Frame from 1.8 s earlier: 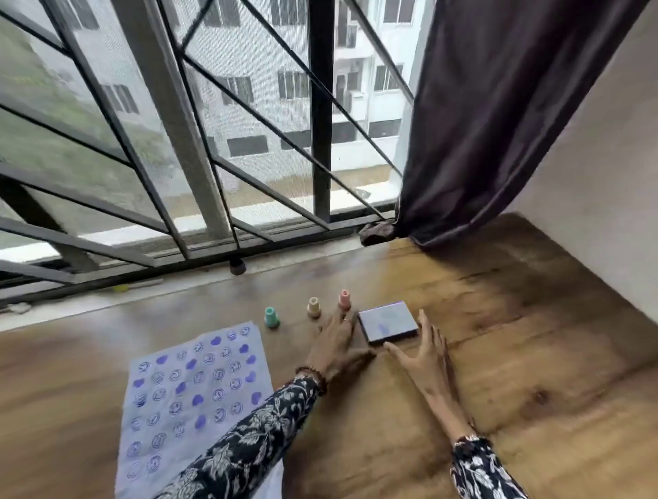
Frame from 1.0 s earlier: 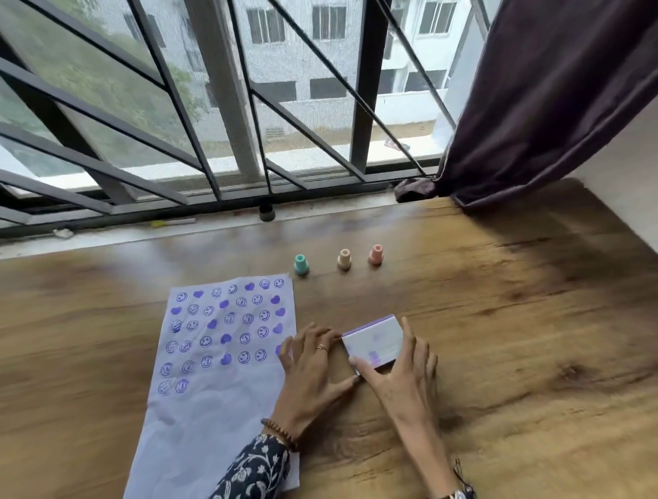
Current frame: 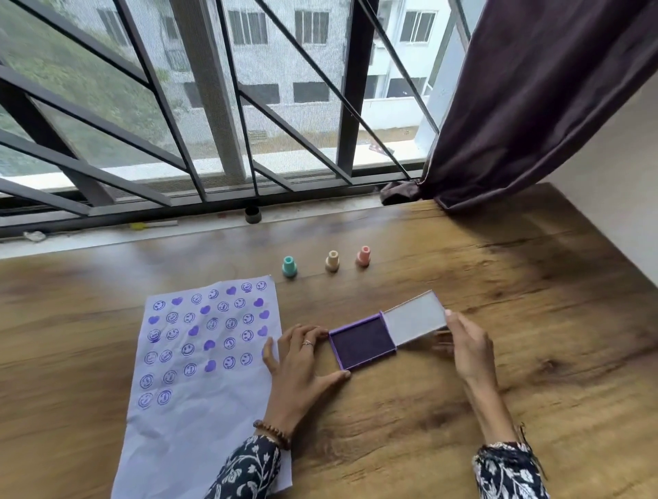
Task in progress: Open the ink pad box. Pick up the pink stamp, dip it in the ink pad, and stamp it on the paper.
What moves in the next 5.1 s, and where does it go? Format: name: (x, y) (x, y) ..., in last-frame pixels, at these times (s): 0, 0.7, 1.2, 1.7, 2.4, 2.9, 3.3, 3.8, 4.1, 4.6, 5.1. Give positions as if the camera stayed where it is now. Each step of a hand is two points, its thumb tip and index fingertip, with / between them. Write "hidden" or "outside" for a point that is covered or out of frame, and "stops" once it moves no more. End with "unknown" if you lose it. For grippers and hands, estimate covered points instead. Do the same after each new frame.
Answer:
pink stamp: (363, 256) (364, 255) (374, 278) (376, 319) (358, 353) (354, 347) (318, 340) (172, 402) (174, 403) (173, 395) (297, 346)
pink stamp cap with yellow smiley: hidden hidden (362, 281) (306, 319) (309, 333) stops
left hand: (351, 370)/(329, 330) (359, 272)/(357, 272) (362, 277)/(370, 273) (314, 318)/(315, 310) (346, 371)/(331, 323) (346, 371)/(332, 323) (225, 372)/(224, 342) (170, 434)/(157, 363) (169, 434)/(156, 362) (167, 435)/(155, 364) (232, 371)/(239, 339)
right hand: (447, 311)/(431, 318) (360, 258)/(360, 238) (373, 277)/(372, 264) (384, 320)/(372, 319) (356, 357)/(354, 355) (358, 339)/(359, 340) (308, 339)/(311, 346) (167, 398)/(174, 391) (171, 409)/(173, 408) (185, 383)/(186, 390) (294, 345)/(291, 344)

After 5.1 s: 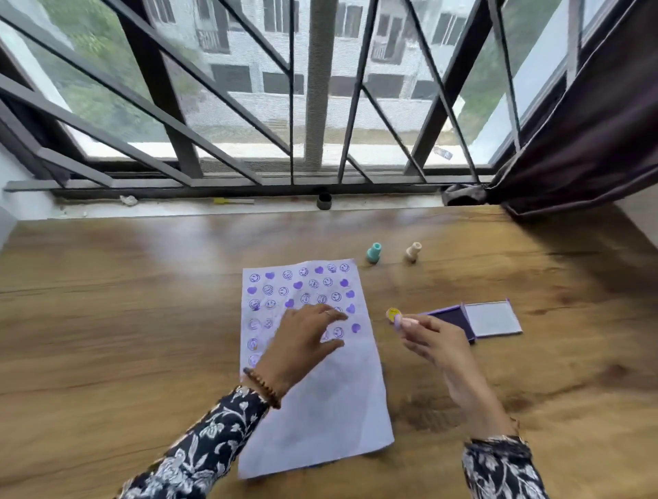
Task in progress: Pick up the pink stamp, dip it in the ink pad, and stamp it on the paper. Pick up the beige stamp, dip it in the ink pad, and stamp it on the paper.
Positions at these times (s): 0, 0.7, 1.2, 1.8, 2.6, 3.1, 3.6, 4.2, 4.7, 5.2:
pink stamp: (404, 322) (428, 298) (438, 286) (447, 249) stops
beige stamp: (413, 252) (413, 252) (413, 252) (415, 253) (451, 302) (470, 316) (463, 325) (447, 327) (367, 350) (314, 352)
pink stamp cap with yellow smiley: (393, 314) (412, 298) (430, 286) hidden hidden hidden hidden hidden hidden hidden
beige stamp cap with orange sticker: hidden hidden hidden hidden (437, 303) (456, 319) (425, 316) (423, 316) (352, 326) (272, 336)
left hand: (344, 337)/(347, 311) (420, 301)/(423, 293) (432, 291)/(434, 280) (422, 257)/(413, 249) (447, 315)/(439, 300) (459, 329)/(463, 314) (430, 319)/(429, 318) (428, 314)/(426, 320) (300, 325)/(299, 327) (277, 339)/(279, 337)
right hand: (400, 321)/(395, 320) (435, 301)/(435, 291) (447, 281)/(447, 275) (450, 245)/(449, 233) (453, 301)/(445, 293) (473, 309)/(460, 311) (457, 329)/(460, 322) (454, 318)/(448, 319) (367, 350)/(367, 344) (312, 345)/(319, 350)

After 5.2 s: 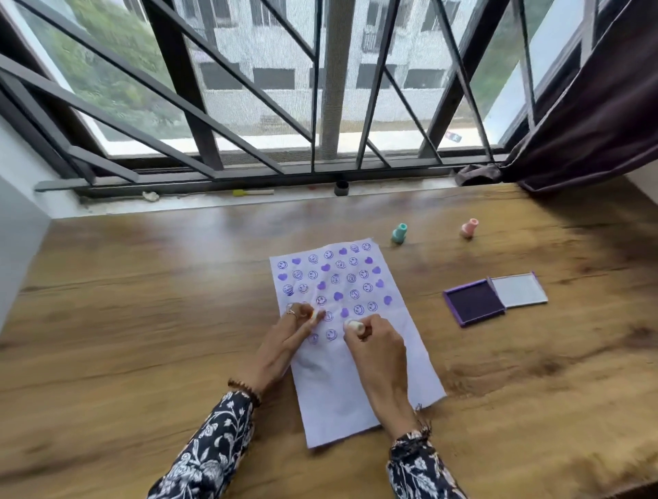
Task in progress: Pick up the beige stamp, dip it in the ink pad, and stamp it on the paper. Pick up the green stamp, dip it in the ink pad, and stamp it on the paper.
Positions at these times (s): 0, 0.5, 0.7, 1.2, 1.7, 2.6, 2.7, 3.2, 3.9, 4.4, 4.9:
beige stamp: (355, 328) (350, 326) (353, 322) (395, 311) (431, 303) (444, 236) (444, 231) stops
green stamp: (399, 234) (399, 234) (399, 234) (399, 234) (399, 234) (399, 234) (399, 234) (407, 236) (481, 265) (501, 290) (532, 269)
beige stamp cap with orange sticker: (314, 315) (313, 314) (312, 313) (366, 307) (421, 302) hidden hidden hidden hidden hidden hidden
green stamp cap: hidden hidden hidden hidden hidden hidden hidden hidden (470, 264) (457, 292) (458, 299)
left hand: (320, 316)/(319, 316) (317, 317)/(317, 317) (316, 314)/(316, 315) (368, 307)/(371, 306) (430, 305)/(421, 307) (406, 254)/(401, 244) (398, 251)/(387, 235) (411, 239)/(406, 228) (488, 274)/(473, 254) (462, 301)/(462, 284) (461, 307)/(466, 291)
right hand: (352, 322)/(358, 327) (350, 321)/(358, 325) (349, 322)/(360, 325) (397, 314)/(401, 305) (439, 312)/(440, 293) (452, 230)/(451, 214) (452, 224)/(452, 206) (449, 224)/(448, 205) (486, 262)/(470, 261) (505, 292)/(504, 288) (525, 268)/(524, 261)

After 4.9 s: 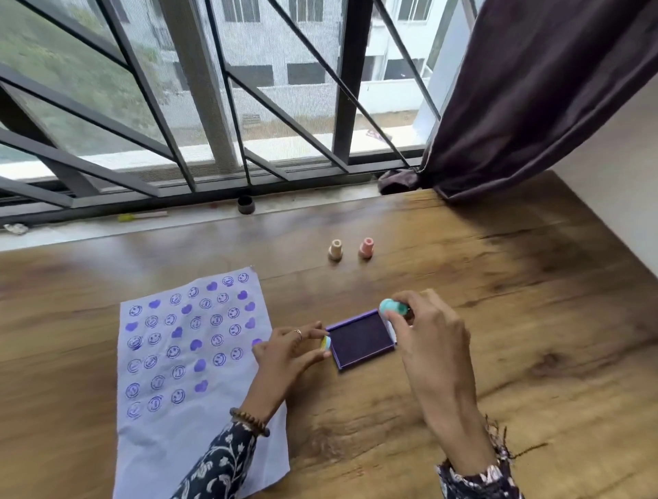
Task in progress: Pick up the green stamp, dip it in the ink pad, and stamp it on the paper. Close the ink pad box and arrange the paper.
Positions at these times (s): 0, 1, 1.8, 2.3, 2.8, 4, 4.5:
green stamp: (393, 309) (233, 378) (217, 378) (225, 372) (195, 399) (296, 265) (291, 259)
green stamp cap: (326, 343) (168, 350) (158, 359) (131, 356) (171, 401) hidden hidden
left hand: (333, 351)/(333, 334) (169, 351)/(168, 356) (153, 366)/(169, 363) (135, 364)/(138, 352) (165, 414)/(193, 388) (300, 273)/(291, 261) (297, 270)/(278, 258)
right hand: (387, 308)/(387, 299) (224, 378)/(227, 371) (227, 371)/(222, 375) (221, 376)/(218, 364) (202, 414)/(197, 390) (311, 267)/(298, 256) (311, 263)/(305, 251)

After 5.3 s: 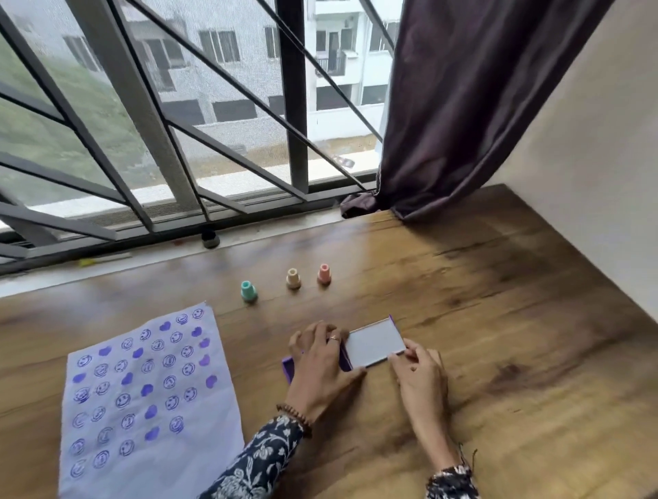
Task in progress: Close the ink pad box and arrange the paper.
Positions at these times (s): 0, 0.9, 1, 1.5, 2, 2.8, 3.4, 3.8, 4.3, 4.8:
purple ink pad tray: (315, 363) (319, 363) (312, 363) (312, 363) (312, 363) (312, 363) (318, 364) (333, 357) (372, 304) (374, 307)
white ink pad lid: (373, 343) (349, 344) (342, 349) (322, 385) (317, 378) (313, 369) (319, 363) (332, 351) (371, 295) (371, 295)
left hand: (365, 365)/(347, 330) (341, 385)/(323, 325) (322, 403)/(296, 329) (297, 404)/(282, 356) (294, 405)/(282, 356) (295, 401)/(282, 355) (297, 398)/(283, 357) (307, 373)/(305, 357) (362, 323)/(356, 301) (291, 363)/(293, 337)
right hand: (390, 357)/(399, 343) (365, 341)/(330, 329) (339, 349)/(327, 334) (294, 409)/(313, 364) (290, 405)/(323, 343) (294, 393)/(327, 332) (303, 381)/(334, 330) (364, 358)/(369, 336) (399, 304)/(403, 291) (306, 360)/(306, 336)

